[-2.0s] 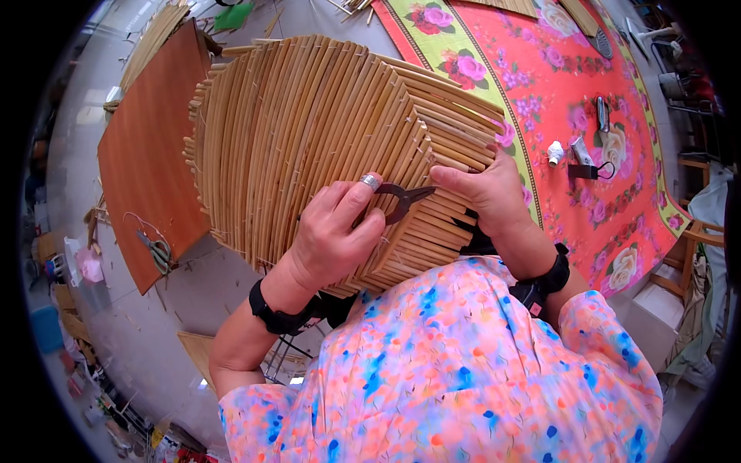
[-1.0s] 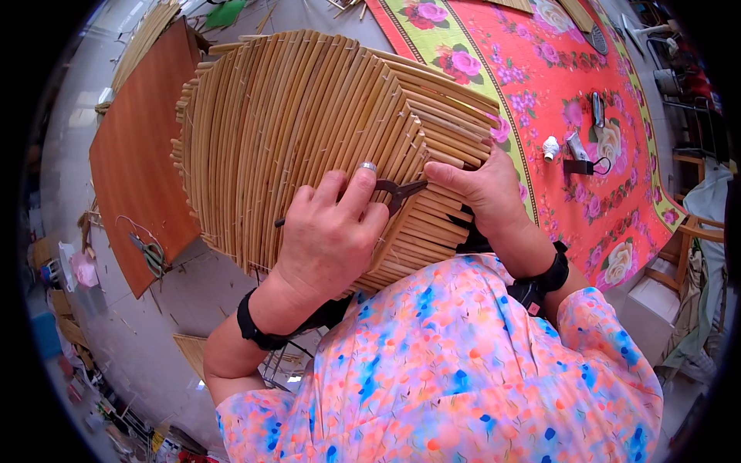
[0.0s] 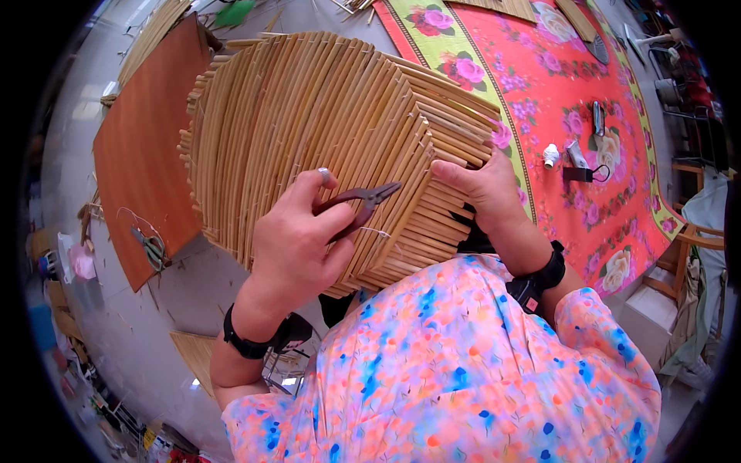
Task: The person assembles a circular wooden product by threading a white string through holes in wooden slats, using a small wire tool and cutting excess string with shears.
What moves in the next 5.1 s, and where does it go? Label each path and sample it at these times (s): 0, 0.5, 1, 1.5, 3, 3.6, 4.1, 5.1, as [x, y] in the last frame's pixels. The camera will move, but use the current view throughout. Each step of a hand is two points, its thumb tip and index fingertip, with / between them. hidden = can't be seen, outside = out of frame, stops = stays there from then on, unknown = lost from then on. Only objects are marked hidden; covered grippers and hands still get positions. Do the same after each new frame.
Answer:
dark rusty pliers: [357, 204] [381, 191] [301, 230] [374, 192] [395, 196] [335, 225] [184, 204] [183, 196]
left hand: [346, 233]/[346, 221] [364, 216]/[371, 211] [329, 277]/[322, 281] [344, 223]/[348, 215] [370, 205]/[395, 170] [293, 241]/[308, 176] [193, 203]/[181, 197] [409, 195]/[407, 187]

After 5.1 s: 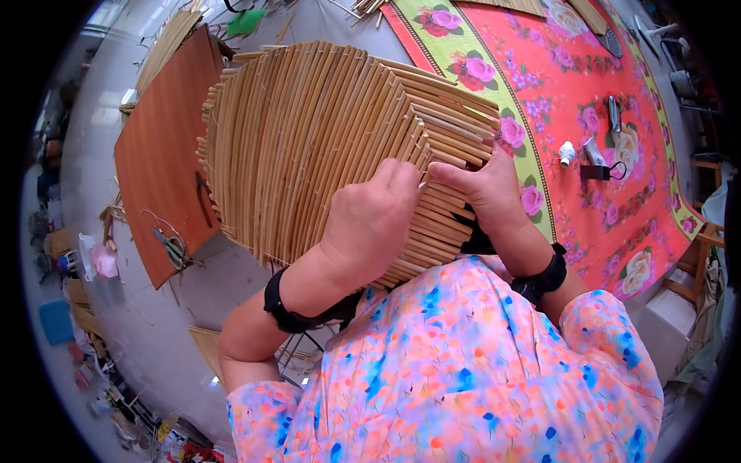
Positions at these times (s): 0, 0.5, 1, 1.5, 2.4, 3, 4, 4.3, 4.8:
round panel of stitched wooden slats: [342, 162] [334, 163] [341, 165] [344, 161] [358, 146] [457, 74] [363, 110] [363, 102] [374, 108]
needle with white string: [405, 201] [388, 215] [409, 183] [420, 179] [424, 161] [495, 110] [443, 88] [434, 110] [416, 122]
left hand: [411, 197]/[408, 190] [345, 222]/[349, 224] [393, 194]/[399, 172] [418, 182]/[413, 179] [418, 196]/[401, 187] [498, 167]/[482, 160] [437, 147]/[434, 100] [438, 150]/[382, 105] [376, 199]/[361, 170]
right hand: [433, 165]/[447, 130] [426, 164]/[443, 135] [430, 165]/[445, 132] [433, 165]/[442, 132] [485, 169]/[462, 157] [596, 174]/[576, 158] [496, 45]/[489, 33] [471, 195]/[424, 148] [474, 210]/[444, 167]

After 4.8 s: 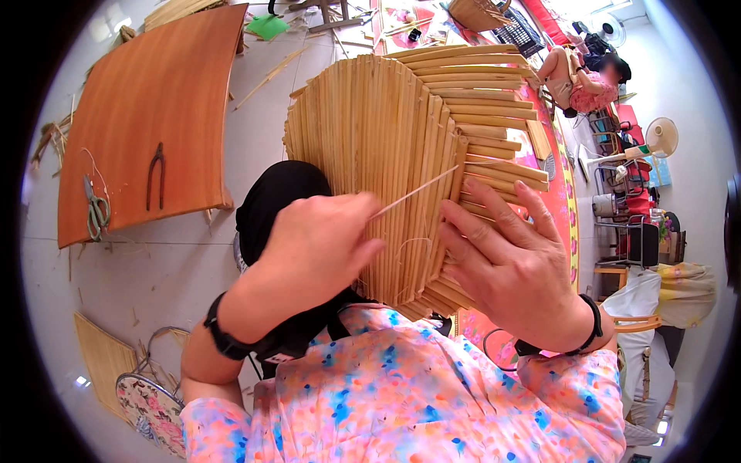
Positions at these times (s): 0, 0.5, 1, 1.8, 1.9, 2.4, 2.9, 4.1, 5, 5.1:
needle with white string: [411, 193] [339, 217] [310, 215] [421, 194] [421, 193] [389, 220] [427, 184] [430, 178] [435, 175] [437, 175]
left hand: [375, 243]/[375, 215] [242, 276]/[249, 270] [231, 250]/[233, 236] [422, 223]/[416, 222] [422, 223]/[418, 220] [338, 216]/[342, 189] [407, 262]/[429, 235] [375, 198]/[390, 186] [387, 191]/[405, 177] [388, 191]/[406, 177]
right hand: [458, 267]/[450, 232] [455, 268]/[453, 227] [459, 263]/[456, 225] [448, 258]/[448, 241] [447, 259]/[446, 243] [461, 248]/[463, 251] [459, 250]/[466, 254] [439, 276]/[448, 239] stops

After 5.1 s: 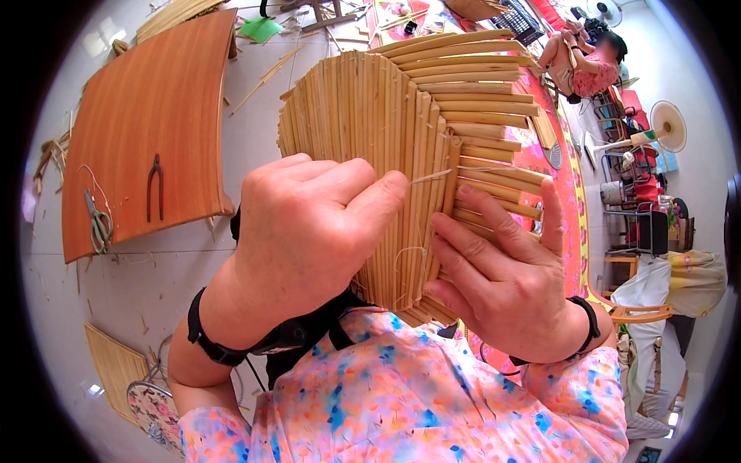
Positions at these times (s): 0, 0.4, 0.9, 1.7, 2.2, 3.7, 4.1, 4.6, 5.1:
round panel of stitched wooden slats: [411, 164] [411, 163] [411, 162] [423, 185] [367, 196] [356, 195] [424, 213] [398, 210] outside
needle with white string: [428, 176] [428, 177] [412, 182] [339, 196] hidden [362, 235] [372, 209] [372, 209] hidden
left hand: [377, 195]/[394, 179] [375, 202]/[397, 180] [376, 186]/[388, 178] [306, 196]/[339, 177] [239, 222]/[266, 198] [316, 243]/[296, 149] [240, 185]/[230, 115] [147, 275]/[121, 228] [121, 254]/[104, 225]
right hand: [433, 283]/[446, 241] [432, 283]/[444, 243] [426, 287]/[439, 257] [449, 224]/[398, 174] [385, 256]/[371, 201] [367, 284]/[344, 213] [449, 184]/[457, 111] [460, 203]/[434, 190] [546, 53]/[552, 50]

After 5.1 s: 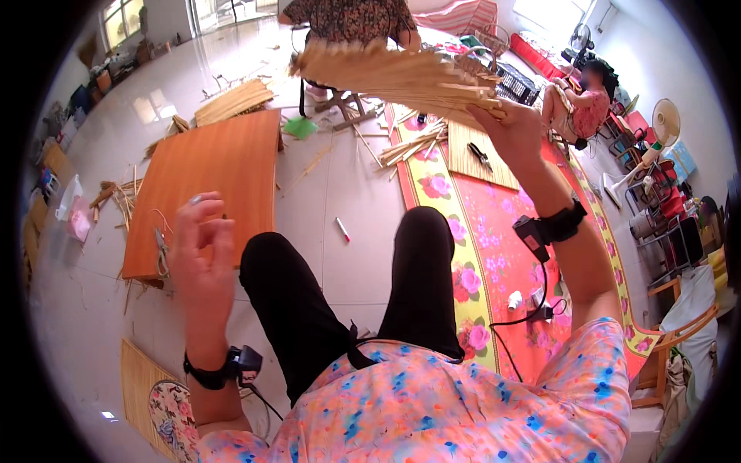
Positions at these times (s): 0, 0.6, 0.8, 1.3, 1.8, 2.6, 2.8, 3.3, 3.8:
round panel of stitched wooden slats: [394, 79] [384, 214] [397, 234] [392, 233] [397, 230] [399, 234] [399, 237] [399, 227] [393, 228]
dark rusty pliers: [221, 235] [221, 235] [221, 235] [221, 235] [221, 235] [221, 235] [220, 232] [239, 213] [391, 264]
left hand: [219, 223]/[215, 205] [390, 235]/[389, 205] [404, 255]/[404, 227] [408, 261]/[403, 253] [394, 248]/[387, 248] [288, 210]/[281, 198] [228, 234]/[215, 231] [230, 219]/[242, 220] [379, 293]/[370, 295]
right hand: [470, 107]/[479, 103] [436, 208]/[438, 215] [448, 228]/[445, 241] [428, 255]/[432, 264] [427, 247]/[437, 264] [462, 250]/[466, 270] [471, 247]/[473, 262] [446, 235]/[459, 257] [437, 225]/[452, 250]

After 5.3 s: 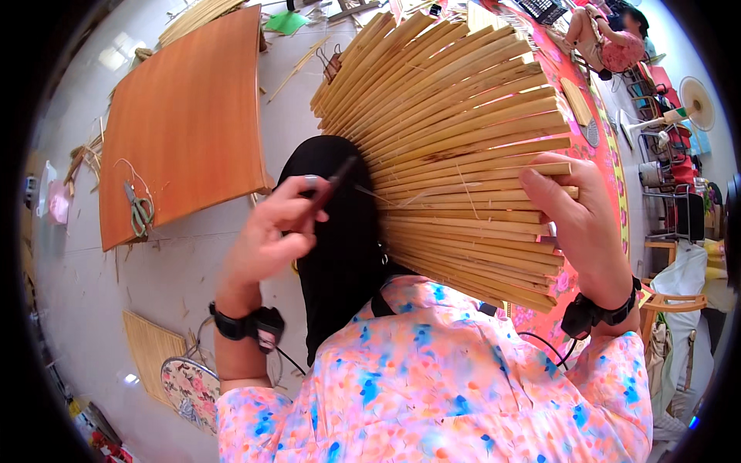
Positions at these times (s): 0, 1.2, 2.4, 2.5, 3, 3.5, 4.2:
round panel of stitched wooden slats: [452, 156] [450, 172] [460, 160] [460, 162] [419, 184] [368, 194] [308, 147]
dark rusty pliers: [326, 192] [218, 174] [218, 174] [218, 174] [218, 174] hidden hidden
needle with white string: [394, 203] [415, 205] [428, 189] [424, 195] [387, 214] hidden hidden
left hand: [308, 238]/[300, 239] [367, 216]/[374, 202] [402, 193]/[399, 192] [413, 208]/[412, 199] [382, 210]/[385, 233] [280, 211]/[308, 195] [258, 200]/[279, 209]
right hand: [524, 169]/[528, 192] [518, 169]/[513, 183] [500, 178]/[503, 191] [497, 182]/[498, 192] [444, 269]/[453, 208] [426, 251]/[427, 177] [358, 242]/[351, 143]

